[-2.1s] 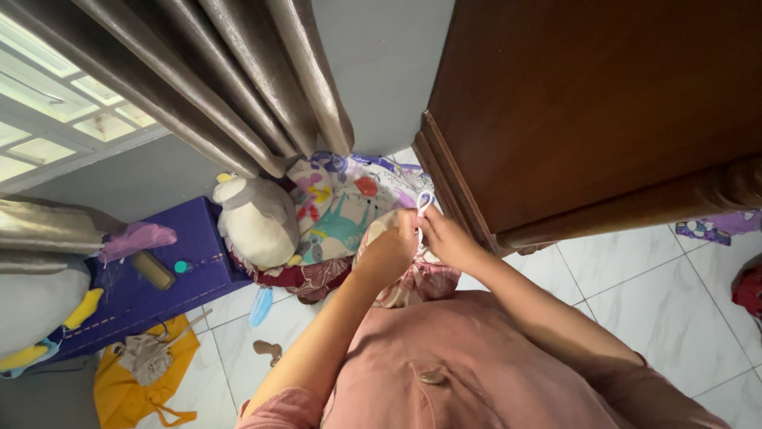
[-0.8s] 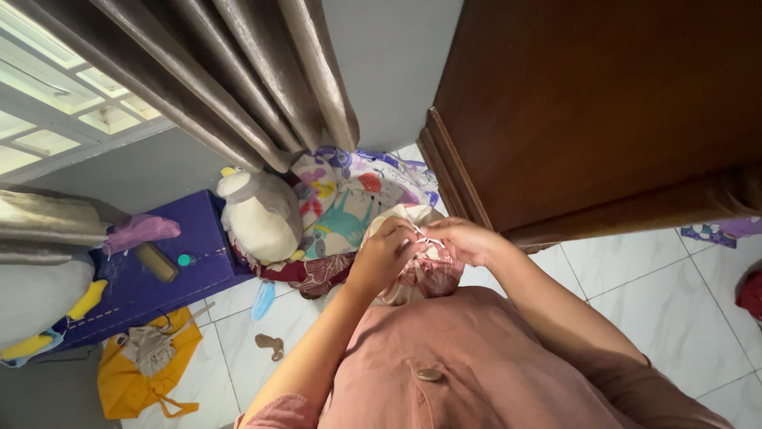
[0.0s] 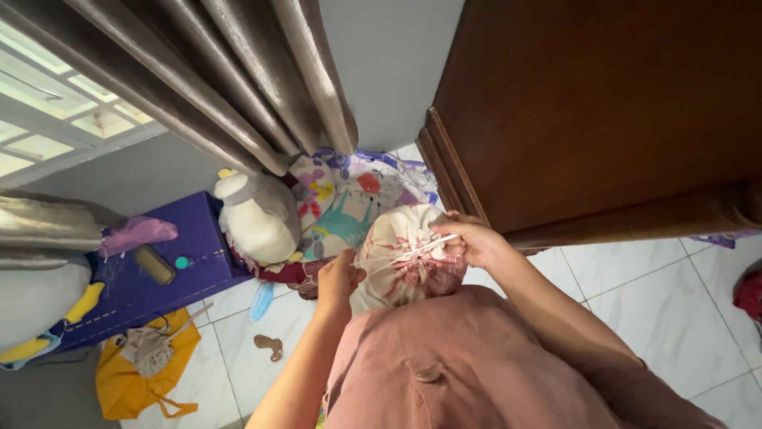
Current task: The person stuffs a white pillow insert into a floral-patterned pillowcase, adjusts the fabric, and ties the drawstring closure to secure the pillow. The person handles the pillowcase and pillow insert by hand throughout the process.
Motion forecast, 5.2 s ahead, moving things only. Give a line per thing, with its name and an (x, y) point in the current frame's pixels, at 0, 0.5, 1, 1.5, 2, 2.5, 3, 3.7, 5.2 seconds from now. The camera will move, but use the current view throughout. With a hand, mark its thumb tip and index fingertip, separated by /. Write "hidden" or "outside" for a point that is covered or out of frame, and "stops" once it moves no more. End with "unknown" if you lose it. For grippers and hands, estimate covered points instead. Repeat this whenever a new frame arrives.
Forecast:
cream pillowcase with pink flowers: (410, 255) (402, 252) (408, 190) (511, 153) (392, 193) (410, 236) (369, 200) (359, 195) (335, 204)
left hand: (348, 250)/(348, 267) (354, 248)/(366, 249) (323, 280)/(326, 279) (291, 242)/(336, 232) (198, 190)/(227, 169) (439, 213)/(433, 211) (314, 157)/(323, 153) (251, 140)/(233, 143) (391, 194)/(395, 195)
right hand: (435, 228)/(443, 215) (424, 282)/(413, 215) (450, 175)/(448, 156) (714, 80)/(717, 63) (587, 165)/(587, 151) (461, 164)/(446, 162) (418, 138)/(405, 133) (426, 128)/(417, 105) (402, 205)/(393, 203)

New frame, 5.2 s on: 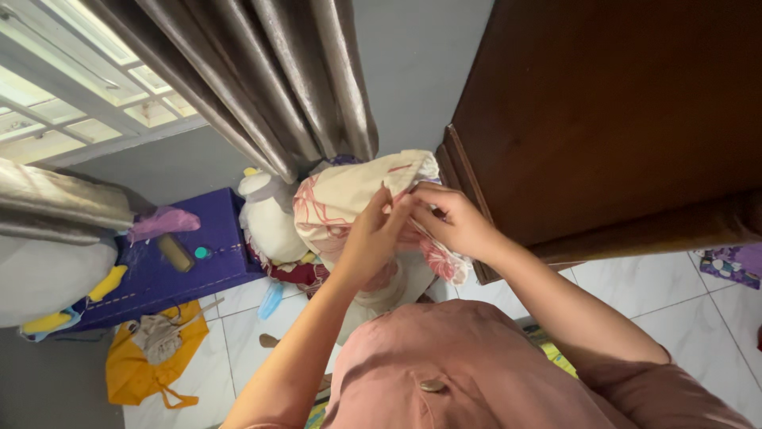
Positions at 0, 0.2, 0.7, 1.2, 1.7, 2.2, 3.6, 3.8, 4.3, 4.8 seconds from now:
cream pillowcase with pink flowers: (351, 209) (353, 207) (360, 201) (375, 205) (381, 225) (390, 231) (361, 165) (355, 146) (341, 152) (371, 127)
left hand: (405, 201)/(409, 202) (403, 204)/(413, 208) (409, 207)/(407, 202) (278, 129)/(292, 125) (363, 238)/(339, 202) (317, 218)/(330, 204) (275, 157)/(303, 136) (272, 128)/(301, 110) (263, 135)/(286, 119) (298, 130)/(312, 107)
right hand: (416, 213)/(407, 210) (422, 193)/(408, 195) (441, 185)/(423, 189) (463, 152)/(433, 162) (421, 170)/(420, 175) (422, 169)/(411, 183) (402, 85)/(388, 79) (405, 58)/(392, 49) (435, 191)/(431, 186) (435, 262)/(445, 264)

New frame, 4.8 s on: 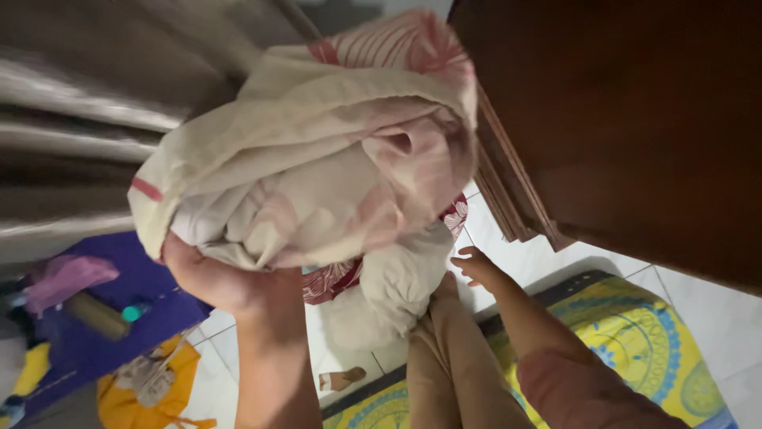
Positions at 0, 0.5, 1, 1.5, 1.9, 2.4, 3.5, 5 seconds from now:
cream pillowcase with pink flowers: (327, 161) (328, 141) (339, 198) (320, 280) (337, 378) outside outside outside
white bolster pillow insert: (391, 292) (382, 311) (418, 290) outside hidden hidden outside hidden
left hand: (166, 220)/(187, 151) (193, 187)/(207, 151) (224, 229)/(232, 201) (225, 271)/(251, 236) (239, 330)/(257, 304) outside outside/(368, 427) unknown
right hand: (448, 259)/(459, 252) (432, 246)/(442, 249) (482, 241)/(484, 249) (708, 298)/(665, 273) unknown

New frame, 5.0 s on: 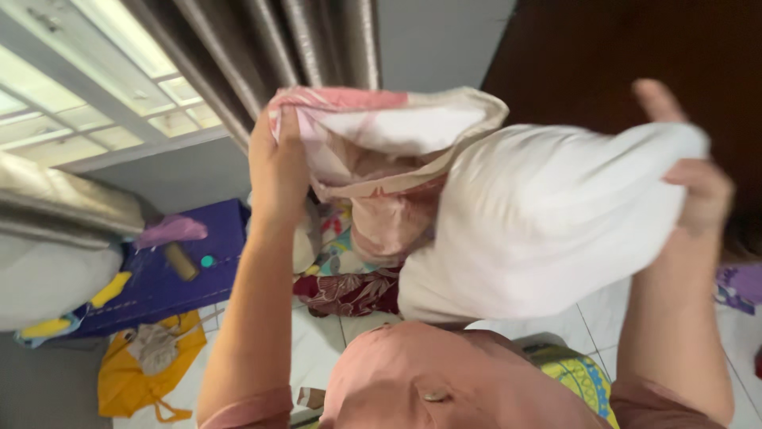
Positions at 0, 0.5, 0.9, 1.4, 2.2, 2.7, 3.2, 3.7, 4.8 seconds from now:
cream pillowcase with pink flowers: (383, 161) (354, 177) (364, 221) (356, 141) (372, 184) (355, 172) (344, 151) (369, 167) (353, 120)
white bolster pillow insert: (542, 226) (533, 154) (429, 187) (399, 257) (409, 273) (380, 254) (383, 232) (415, 258) (409, 207)
left hand: (290, 108)/(308, 100) (312, 105)/(318, 116) (344, 103)/(369, 103) (383, 153)/(377, 178) (403, 254)/(351, 224) (348, 215)/(319, 195) (333, 197)/(311, 187) (351, 188)/(341, 181) (342, 162)/(333, 126)
right hand: (667, 174)/(641, 96) (637, 138)/(708, 56) (444, 146)/(443, 75) (351, 207)/(336, 183) (350, 161)/(342, 169) (365, 154)/(357, 153) (418, 155)/(424, 146) (408, 188)/(387, 172) (429, 128)/(442, 93)

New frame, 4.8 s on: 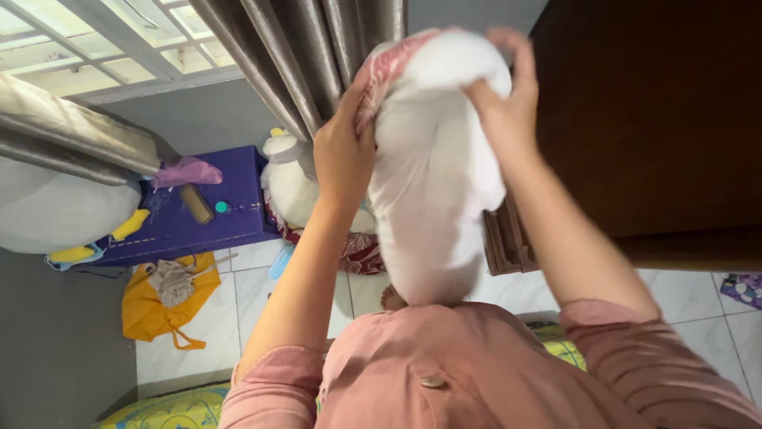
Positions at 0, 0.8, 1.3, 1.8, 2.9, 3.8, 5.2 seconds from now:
cream pillowcase with pink flowers: (383, 69) (412, 133) (415, 143) (365, 163) (409, 123) (451, 139) (462, 100)
white bolster pillow insert: (435, 173) (441, 265) (449, 228) (438, 220) (467, 233) (447, 257) (457, 245)
left hand: (366, 117)/(360, 75) (460, 141)/(460, 167) (447, 217)/(369, 176) (402, 191)/(391, 178) (461, 223)/(449, 170) (488, 144)/(481, 127) (445, 131)/(445, 134)
right hand: (467, 86)/(488, 45) (396, 140)/(390, 124) (389, 146)/(389, 133) (403, 124)/(387, 122) (457, 93)/(444, 101) (425, 185)/(419, 179) (461, 138)/(436, 127)

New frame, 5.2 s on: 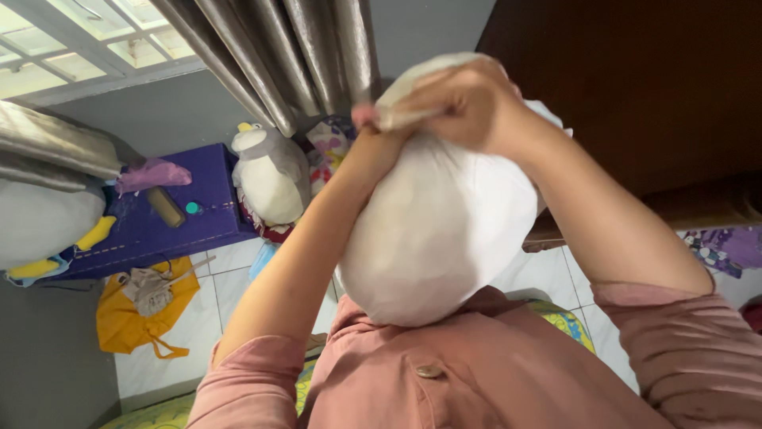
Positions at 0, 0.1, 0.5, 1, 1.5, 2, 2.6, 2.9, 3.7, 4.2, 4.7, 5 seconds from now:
cream pillowcase with pink flowers: (423, 77) (421, 94) (425, 109) (421, 87) (397, 110) (413, 94) (441, 106) (429, 127) (416, 133) (428, 139) (458, 154) (461, 140)
white bolster pillow insert: (435, 226) (429, 232) (420, 238) (432, 211) (418, 221) (419, 217) (420, 239) (429, 252) (416, 245) (402, 235) (399, 227) (396, 218)
left hand: (411, 111)/(413, 114) (401, 113)/(406, 115) (379, 151)/(381, 149) (355, 146)/(372, 146) (333, 162)/(346, 159) (349, 156)/(353, 107) (448, 134)/(420, 97) (443, 168)/(460, 160) (432, 196)/(403, 169) (405, 171)/(406, 164) (369, 164)/(374, 141) (356, 207)/(364, 201)
right hand: (422, 117)/(395, 108) (423, 153)/(395, 147) (446, 165)/(429, 156) (512, 52)/(513, 45) (490, 137)/(489, 137) (476, 151)/(471, 127) (460, 132)/(466, 135) (469, 134)/(471, 126) (469, 153)/(483, 163) (465, 200)/(466, 170) (476, 229)/(478, 206) (472, 214)/(475, 192)

